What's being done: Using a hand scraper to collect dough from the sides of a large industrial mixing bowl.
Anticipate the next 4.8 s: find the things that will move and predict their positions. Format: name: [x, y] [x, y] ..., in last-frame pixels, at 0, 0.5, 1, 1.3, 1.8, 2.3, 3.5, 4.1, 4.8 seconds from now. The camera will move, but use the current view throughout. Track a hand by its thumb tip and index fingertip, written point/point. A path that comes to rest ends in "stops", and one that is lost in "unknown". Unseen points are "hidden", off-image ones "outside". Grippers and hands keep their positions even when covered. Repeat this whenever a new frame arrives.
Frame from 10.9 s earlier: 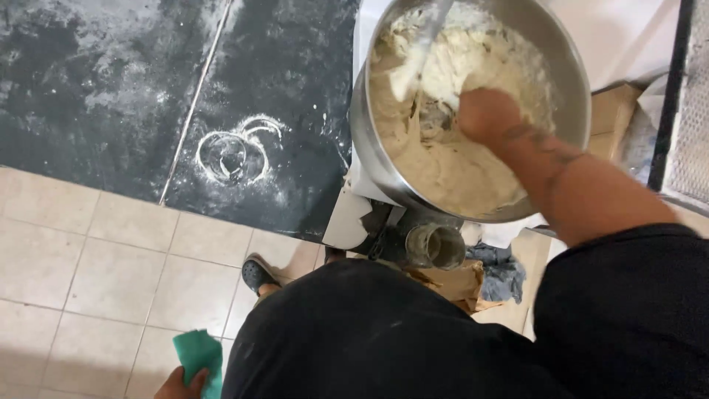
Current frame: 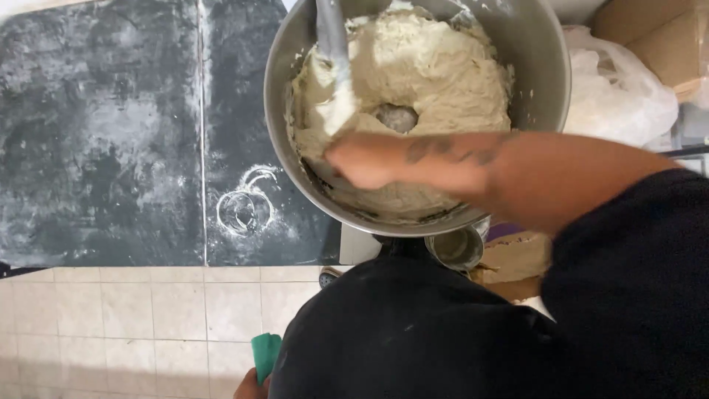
green cloth: hidden [264, 362] [264, 353] [266, 359] [225, 331] [154, 253] [155, 235] stops
white plastic dough scraper: [322, 170] [319, 177] [325, 183] [353, 204] [373, 209] [402, 214] [362, 201] [356, 202] [349, 205]
large mass of pale dough: [404, 100] [400, 108] [407, 110] [405, 117] [392, 122] [384, 124] [383, 92] [382, 99] [376, 97]
large steel mixing bowl: [417, 94] [417, 94] [417, 94] [417, 94] [417, 94] [417, 94] [410, 87] [407, 90] [404, 86]
right hand: [335, 175]/[344, 175] [346, 176]/[327, 175] [334, 182]/[339, 199] [369, 198]/[384, 205] [391, 214]/[394, 215] [415, 213]/[422, 209] [378, 209]/[367, 197] [342, 204]/[343, 203] [354, 214]/[368, 202]

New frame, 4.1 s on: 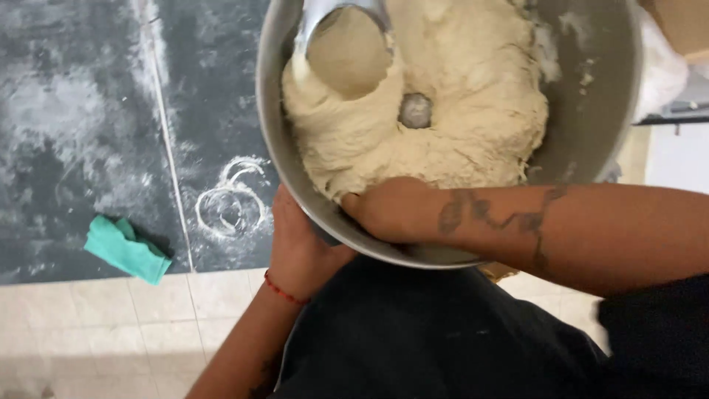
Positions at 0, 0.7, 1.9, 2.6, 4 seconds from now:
white plastic dough scraper: [381, 225] [372, 227] [382, 221] [362, 215] hidden
left hand: [376, 230]/[304, 159] [363, 239]/[276, 153] [368, 236]/[294, 179] [364, 239]/[288, 172] [348, 236]/[311, 201]
right hand: [362, 225]/[360, 219] [380, 240]/[393, 222] [385, 206]/[393, 207] [383, 207]/[383, 203] [333, 197]/[342, 203]

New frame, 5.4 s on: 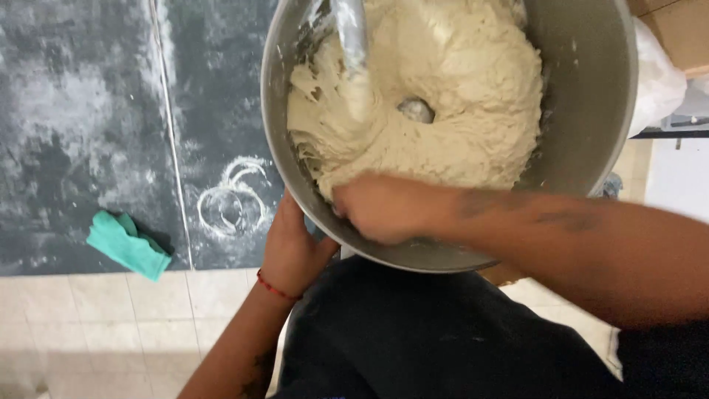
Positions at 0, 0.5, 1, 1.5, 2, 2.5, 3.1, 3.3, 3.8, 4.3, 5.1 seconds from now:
white plastic dough scraper: hidden hidden [320, 201] [318, 190] [316, 180] hidden hidden hidden [371, 222] [345, 228] [364, 212]
large mass of pale dough: [419, 98] [419, 102] [415, 100] [412, 97] [418, 104] [419, 103] [428, 96] [430, 96] [420, 101] [409, 119] [419, 96]
large steel mixing bowl: [449, 91] [451, 97] [450, 93] [441, 94] [451, 95] [448, 102] [441, 93] [452, 93] [436, 95] [427, 109] [450, 84]
left hand: [357, 225]/[299, 176] [340, 238]/[306, 196] [362, 236]/[307, 181] [355, 239]/[305, 189] [355, 225]/[297, 164] [362, 237]/[306, 178] [341, 233]/[323, 210] [348, 237]/[329, 209] [347, 237]/[328, 208] [349, 248]/[334, 218] [359, 220]/[327, 176]
right hand: [343, 218]/[346, 226] [345, 218]/[361, 229] [322, 210]/[334, 219] [331, 199]/[338, 211] [344, 194]/[360, 206] [313, 201]/[335, 211] [319, 203]/[343, 212] [322, 217]/[348, 225] [354, 209]/[381, 216] [350, 247]/[371, 247] [403, 225]/[422, 225]

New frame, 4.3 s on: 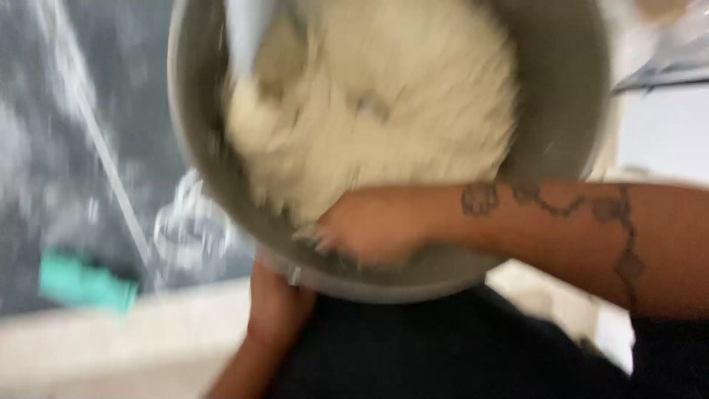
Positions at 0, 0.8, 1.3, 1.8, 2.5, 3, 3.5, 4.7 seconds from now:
white plastic dough scraper: [317, 238] [337, 213] [356, 193] [381, 168] [481, 141] [467, 97] [512, 17] hidden
large mass of pale dough: [371, 105] [380, 76] [374, 84] [370, 90] [362, 111] [354, 100] [368, 92] [328, 125]
large steel mixing bowl: [390, 91] [411, 62] [408, 71] [400, 66] [386, 97] [370, 103] [331, 143] [354, 114]
left hand: [326, 257]/[304, 227] [331, 228]/[287, 185] [338, 242]/[286, 196] [327, 248]/[266, 195] [244, 254]/[195, 180] [293, 258]/[231, 190] [286, 288]/[206, 175] [315, 287]/[216, 187]
right hand: [325, 261]/[349, 254] [381, 222]/[401, 219] [340, 225]/[365, 227] [395, 187]/[406, 186] [499, 134]/[527, 143] [481, 96]/[503, 97] [530, 63]/[544, 55] [393, 233]/[372, 216]

